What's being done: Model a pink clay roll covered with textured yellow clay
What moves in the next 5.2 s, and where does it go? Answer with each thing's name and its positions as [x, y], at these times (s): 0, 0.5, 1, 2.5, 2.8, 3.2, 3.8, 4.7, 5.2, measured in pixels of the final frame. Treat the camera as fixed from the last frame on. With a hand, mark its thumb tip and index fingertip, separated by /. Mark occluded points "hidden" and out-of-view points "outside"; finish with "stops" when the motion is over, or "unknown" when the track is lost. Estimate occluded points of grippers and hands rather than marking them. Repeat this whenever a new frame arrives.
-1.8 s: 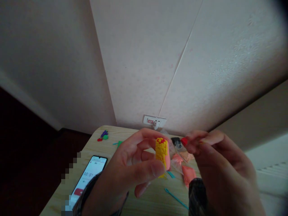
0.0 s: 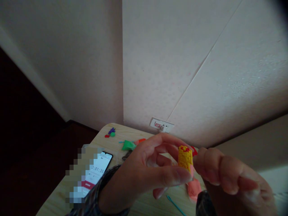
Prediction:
pink clay roll with textured yellow covering: [185, 160] [189, 165] [196, 176] [197, 182] [197, 182] [196, 182] [194, 176] [189, 167] [184, 161]
left hand: [209, 176]/[191, 154] [209, 188]/[194, 159] [209, 205]/[202, 170] outside/[194, 177] outside/[193, 176] [214, 214]/[193, 176] [216, 199]/[199, 171] [206, 180]/[192, 161] [196, 177]/[192, 156]

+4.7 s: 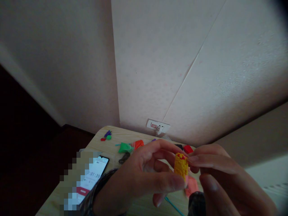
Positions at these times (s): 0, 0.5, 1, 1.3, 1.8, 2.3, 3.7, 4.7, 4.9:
pink clay roll with textured yellow covering: [181, 168] [177, 162] [169, 152] [164, 147] [164, 147] [166, 148] [184, 175] [190, 183] [190, 183]
left hand: [197, 181]/[185, 162] [188, 178]/[184, 156] [179, 163]/[177, 147] [170, 150]/[173, 137] [170, 152]/[172, 141] [174, 154]/[174, 143] [192, 193]/[199, 174] [198, 200]/[203, 174] [201, 202]/[207, 180]
right hand: [203, 176]/[191, 165] [199, 170]/[192, 159] [189, 167]/[183, 156] [173, 168]/[170, 171] [167, 169]/[166, 171] [178, 162]/[174, 166] [204, 172]/[196, 171] [212, 183]/[199, 172] [208, 182]/[201, 173]

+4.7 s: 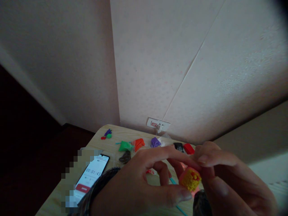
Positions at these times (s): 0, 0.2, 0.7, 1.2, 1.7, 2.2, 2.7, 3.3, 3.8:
pink clay roll with textured yellow covering: [190, 180] [190, 180] [191, 181] [191, 181] [192, 182] [191, 181] [164, 143] [161, 140] [163, 142]
left hand: [198, 197]/[203, 171] [201, 198]/[207, 177] [200, 199]/[211, 175] [199, 199]/[211, 175] [197, 197]/[208, 177] [199, 197]/[209, 178] [172, 148]/[172, 138] [164, 142]/[169, 132] [168, 144]/[170, 134]
right hand: [212, 180]/[199, 169] [208, 179]/[202, 170] [212, 180]/[204, 172] [201, 171]/[198, 168] [200, 183]/[195, 165] [207, 170]/[200, 168] [179, 174]/[176, 162] [169, 164]/[166, 163] [170, 165]/[167, 166]

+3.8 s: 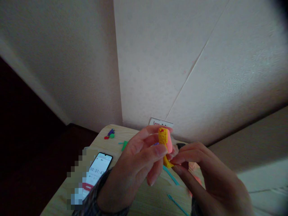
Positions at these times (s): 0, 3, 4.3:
pink clay roll with textured yellow covering: [165, 140] [177, 157] [177, 159]
left hand: [170, 142]/[172, 133] [192, 166]/[180, 153] [190, 169]/[181, 155]
right hand: [172, 164]/[170, 165] [245, 178]/[235, 175] [225, 149]/[217, 159]

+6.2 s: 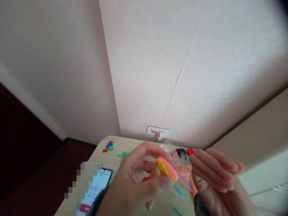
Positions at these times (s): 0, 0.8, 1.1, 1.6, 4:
pink clay roll with textured yellow covering: [167, 169] [167, 169] [165, 168] [161, 165] [171, 175]
left hand: [178, 179]/[169, 164] [178, 179]/[170, 164] [176, 175]/[169, 162] [169, 168]/[164, 161] [174, 183]/[171, 174]
right hand: [236, 165]/[240, 174] [271, 180]/[255, 213] outside/[270, 198] [257, 198]/[246, 196] unknown

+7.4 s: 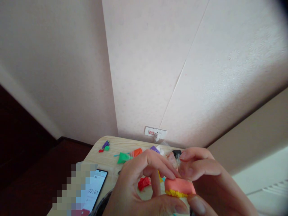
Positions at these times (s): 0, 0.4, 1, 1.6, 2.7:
pink clay roll with textured yellow covering: [180, 188] [181, 186] [181, 187] [179, 189] [158, 163]
left hand: [198, 208]/[176, 190] [188, 199]/[182, 182] [188, 198]/[181, 173] [186, 205]/[181, 194] [159, 157]/[161, 167]

